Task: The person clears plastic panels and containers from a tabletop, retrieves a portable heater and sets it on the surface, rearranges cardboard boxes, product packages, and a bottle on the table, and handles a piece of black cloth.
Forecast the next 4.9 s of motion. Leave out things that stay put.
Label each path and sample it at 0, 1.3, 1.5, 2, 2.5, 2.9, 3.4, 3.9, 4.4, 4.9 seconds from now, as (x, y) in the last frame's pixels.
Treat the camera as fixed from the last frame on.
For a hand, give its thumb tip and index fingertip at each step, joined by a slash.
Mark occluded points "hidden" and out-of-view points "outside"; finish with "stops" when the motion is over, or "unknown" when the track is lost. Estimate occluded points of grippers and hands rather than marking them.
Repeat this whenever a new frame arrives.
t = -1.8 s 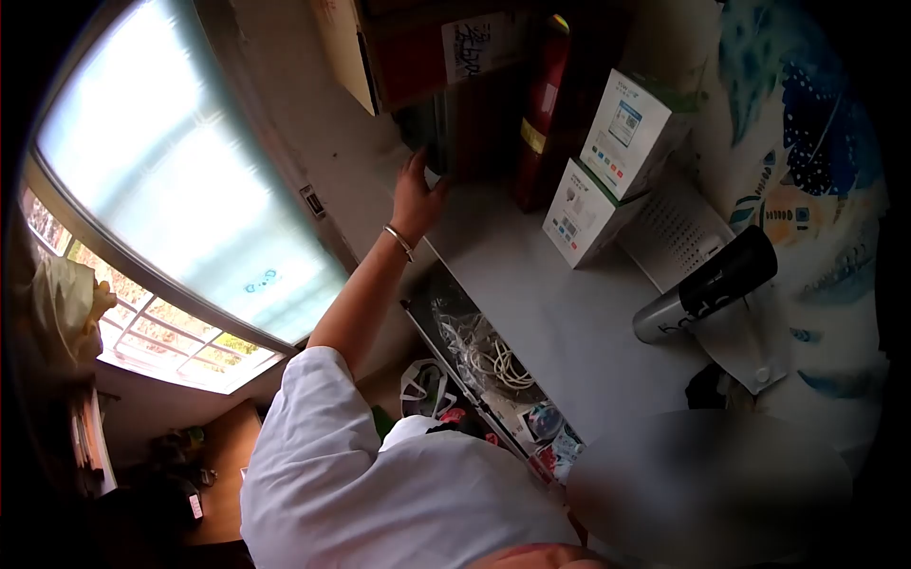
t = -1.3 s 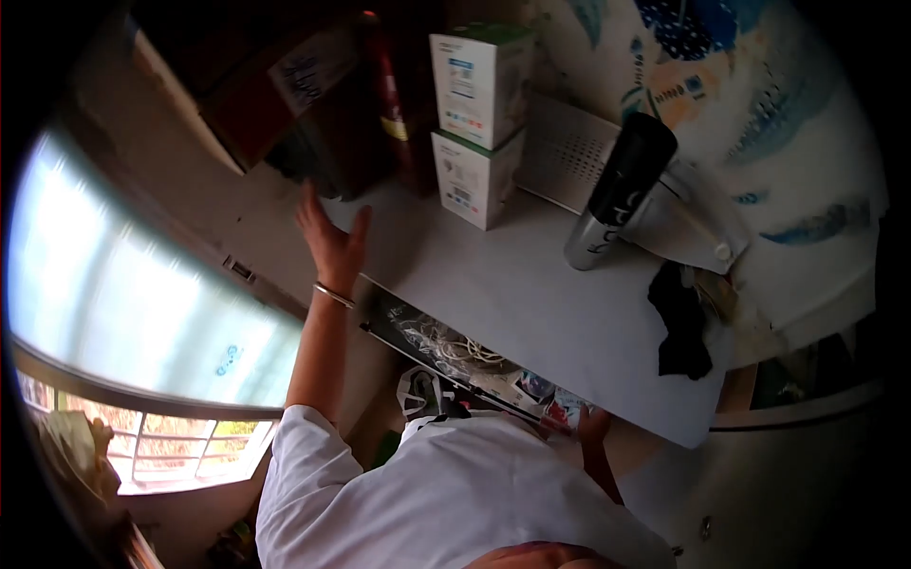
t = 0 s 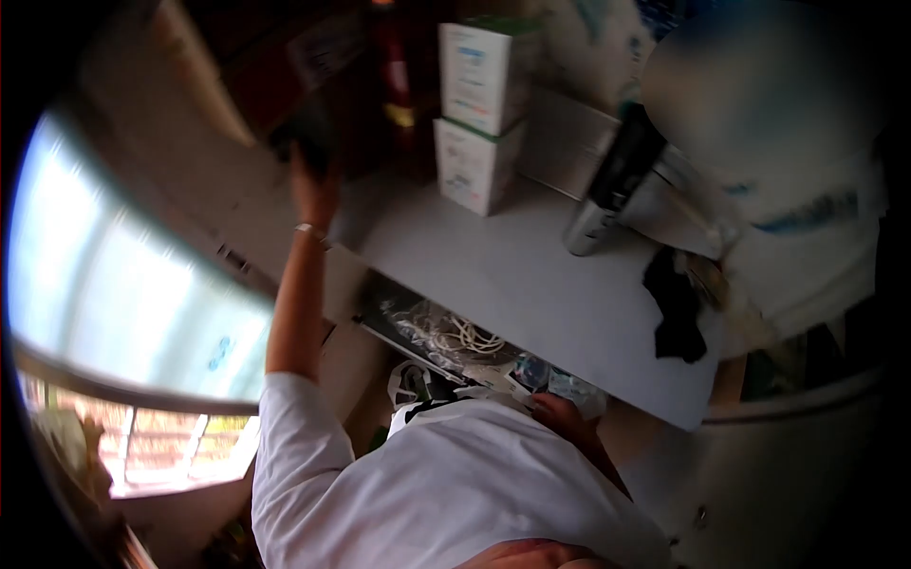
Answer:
black and silver bottle: (615, 181) (615, 181) (615, 181) (615, 181) (615, 181) (615, 181) (615, 181) (615, 181) (614, 176) (547, 117)
left hand: (336, 157)/(297, 140) (327, 149)/(299, 139) (330, 152)/(298, 140) (329, 148)/(298, 136) (329, 154)/(295, 136) (265, 167)/(235, 159) (261, 49)/(215, 38) (260, 75)/(200, 52) (400, 159)/(350, 109) (426, 131)/(393, 117)
right hand: (534, 413)/(533, 397) (693, 215)/(708, 183) (694, 212)/(711, 179) (690, 215)/(706, 179) (693, 222)/(711, 180) (707, 217)/(728, 188) (719, 249)/(739, 223) (653, 216)/(664, 177) (582, 223)/(602, 189) (522, 164)/(555, 140)

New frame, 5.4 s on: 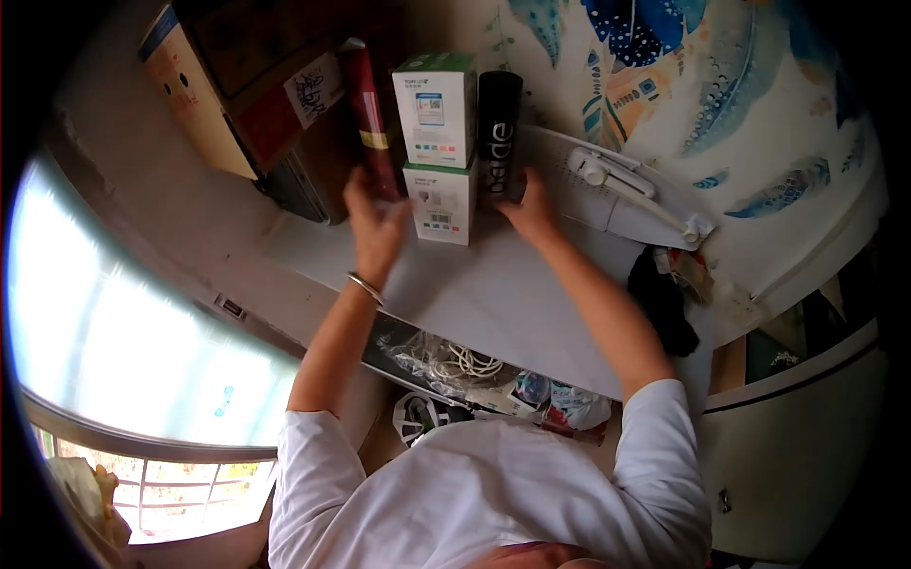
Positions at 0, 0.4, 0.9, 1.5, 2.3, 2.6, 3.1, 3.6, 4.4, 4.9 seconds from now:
black and silver bottle: (497, 139) (516, 143) (488, 137) (486, 167) stops
white and green carton with barcode: (441, 202) (444, 178) stops
black cloth: (663, 302) (663, 302) (663, 302) (627, 285) (638, 320) (532, 340) (378, 264) (379, 267) (385, 270) (406, 278)
left hand: (413, 198)/(360, 168) (464, 195)/(398, 153) (458, 182)/(401, 141) (557, 311)/(559, 262) (632, 341)/(646, 321) (514, 352)/(529, 327) (352, 263)/(345, 245) (353, 264)/(345, 246) (361, 273)/(348, 257) (372, 279)/(359, 260)
right hand: (491, 197)/(518, 163) (494, 195)/(516, 173) (478, 199)/(502, 176) (629, 322)/(630, 295) (675, 321)/(683, 289) (673, 362)/(683, 333) (574, 431)/(571, 419) (586, 402)/(599, 389) (584, 401)/(596, 382) (578, 403)/(596, 379)

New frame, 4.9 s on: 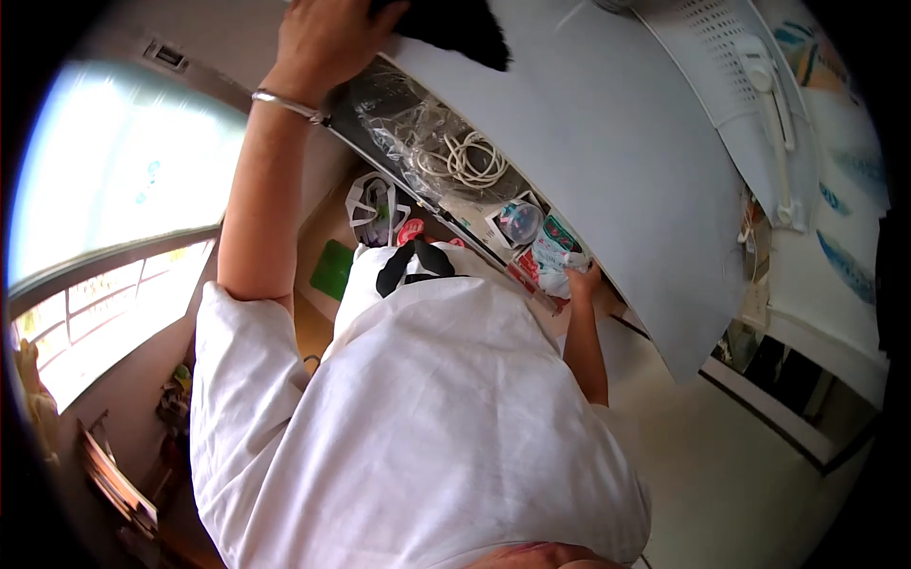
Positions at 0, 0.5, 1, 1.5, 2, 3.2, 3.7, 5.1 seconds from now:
black cloth: (444, 26) (491, 68) outside (635, 163) (632, 152) stops
white portable fan heater with cord: hidden (498, 168) hidden hidden hidden (476, 209) (482, 186) (272, 215)
left hand: (391, 5)/outside (454, 59)/(453, 8) outside (619, 184)/(645, 136) (620, 167)/(649, 90) (472, 149)/(458, 154) (384, 164)/(391, 170) (230, 239)/(225, 214)
right hand: (561, 267)/(590, 253) (567, 270)/(593, 256) (607, 218)/(637, 211) (608, 191)/(635, 184) (612, 203)/(638, 196) (596, 234)/(619, 228) (538, 223)/(561, 202) (300, 48)/(319, 32)

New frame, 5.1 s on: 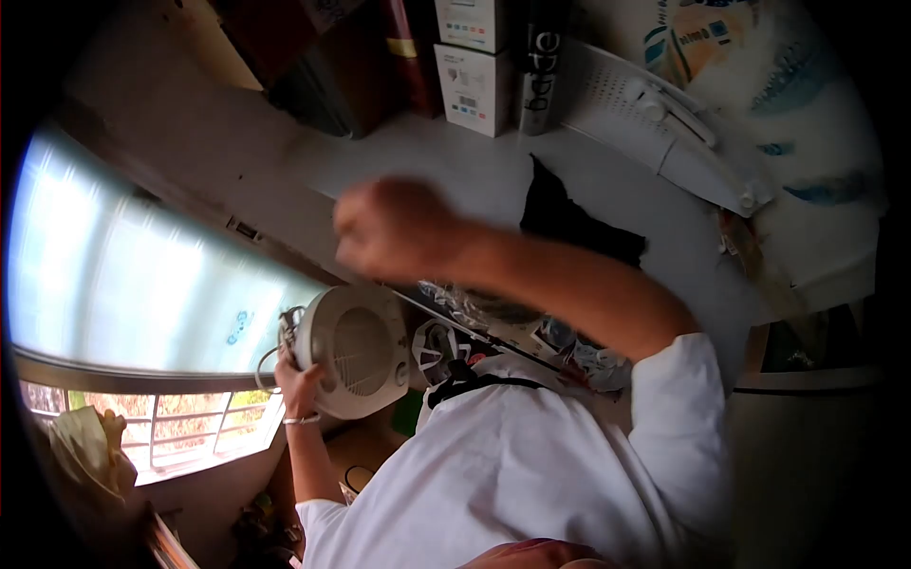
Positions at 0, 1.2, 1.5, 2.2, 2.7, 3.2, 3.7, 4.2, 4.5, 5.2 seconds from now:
black and silver bottle: (542, 64) (706, 139) (703, 163) stops
white and green carton with blue label: (473, 21) (473, 21) (473, 21) (610, 31) (646, 55) stops
white and green carton with barcode: (474, 90) (474, 90) (474, 90) (579, 125) (612, 130) stops
tall red box with gold band: (411, 51) (411, 51) (411, 51) (411, 51) (411, 51) (414, 35) (534, 42) (569, 53) (586, 57) (588, 69)
white portable fan heater with cord: (349, 351) (344, 336) (356, 352) (345, 365) (349, 350) (329, 372) (244, 356) (332, 178) (400, 104) (431, 76)
left hand: (319, 366)/(312, 350) (283, 370)/(272, 344) (296, 384)/(285, 358) (298, 391)/(290, 369) (304, 375)/(301, 345) (296, 402)/(290, 360) (185, 443)/(159, 340) (175, 168)/(208, 41) (319, 9)/outside (408, 2)/outside
right hand: (350, 244)/(357, 233) (683, 169)/(709, 147) (537, 120)/(570, 59) (589, 111)/(646, 64) (568, 138)/(647, 67) outside outside outside outside (600, 3)/outside

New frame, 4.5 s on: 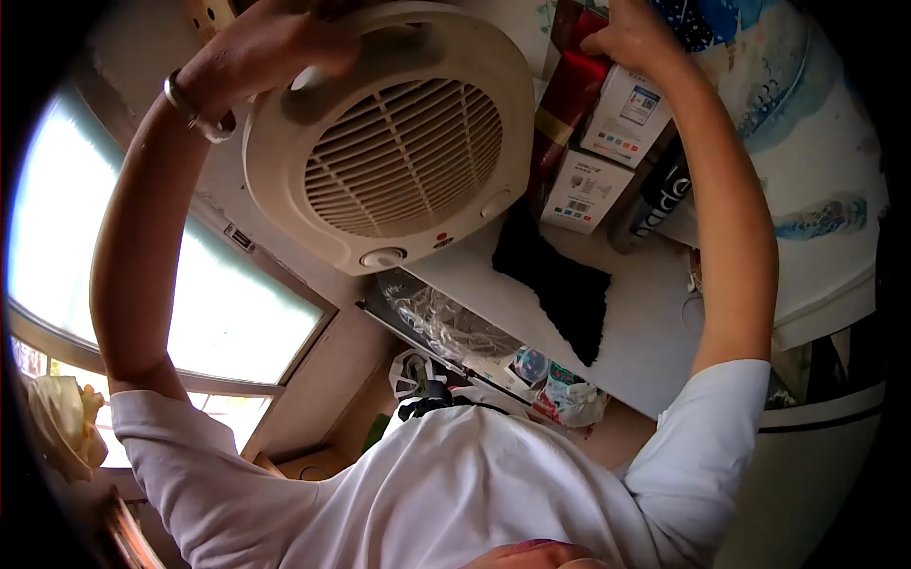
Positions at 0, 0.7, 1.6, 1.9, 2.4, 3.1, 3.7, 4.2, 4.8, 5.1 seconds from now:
tall red box with gold band: (565, 107) (561, 115) (543, 108) (544, 107) (532, 98) stops
white portable fan heater with cord: (394, 142) (425, 117) (445, 101) stops
large cardboard box with red stripe: (211, 17) (211, 17) (211, 17) (211, 17) (211, 17) (211, 17) (211, 17) (270, 2) outside (240, 4)
left hand: (337, 61)/(363, 42) (411, 51)/(431, 22) (440, 20)/(433, 3) (456, 33)/outside (456, 187)/(436, 133) (467, 204)/(437, 157) unknown
right hand: (585, 45)/outside (575, 58)/outside (565, 54)/outside (557, 54)/outside (587, 84)/(607, 2) (587, 167)/(593, 113) (605, 192)/(615, 138) (620, 222)/(635, 176) (319, 105)/(317, 26) (214, 39)/outside

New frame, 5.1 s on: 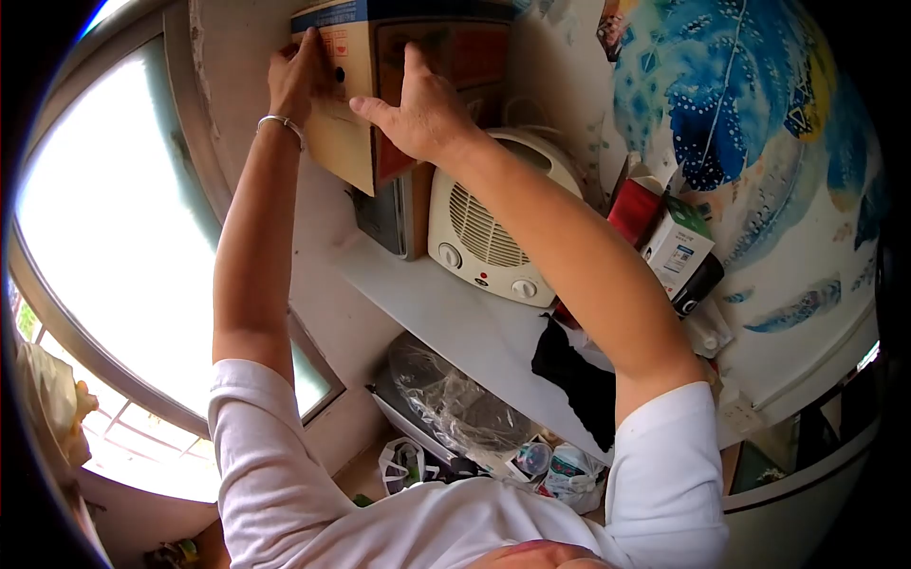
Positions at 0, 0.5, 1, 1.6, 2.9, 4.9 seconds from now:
large cardboard box with red stripe: (399, 88) (387, 62) (370, 48) (383, 42) (644, 72) (656, 127)
left hand: (312, 30)/(309, 44) outside outside outside outside unknown
right hand: (354, 107)/(408, 47) (354, 74)/(389, 1) (353, 20)/outside (345, 27)/outside (768, 63)/(748, 12) unknown

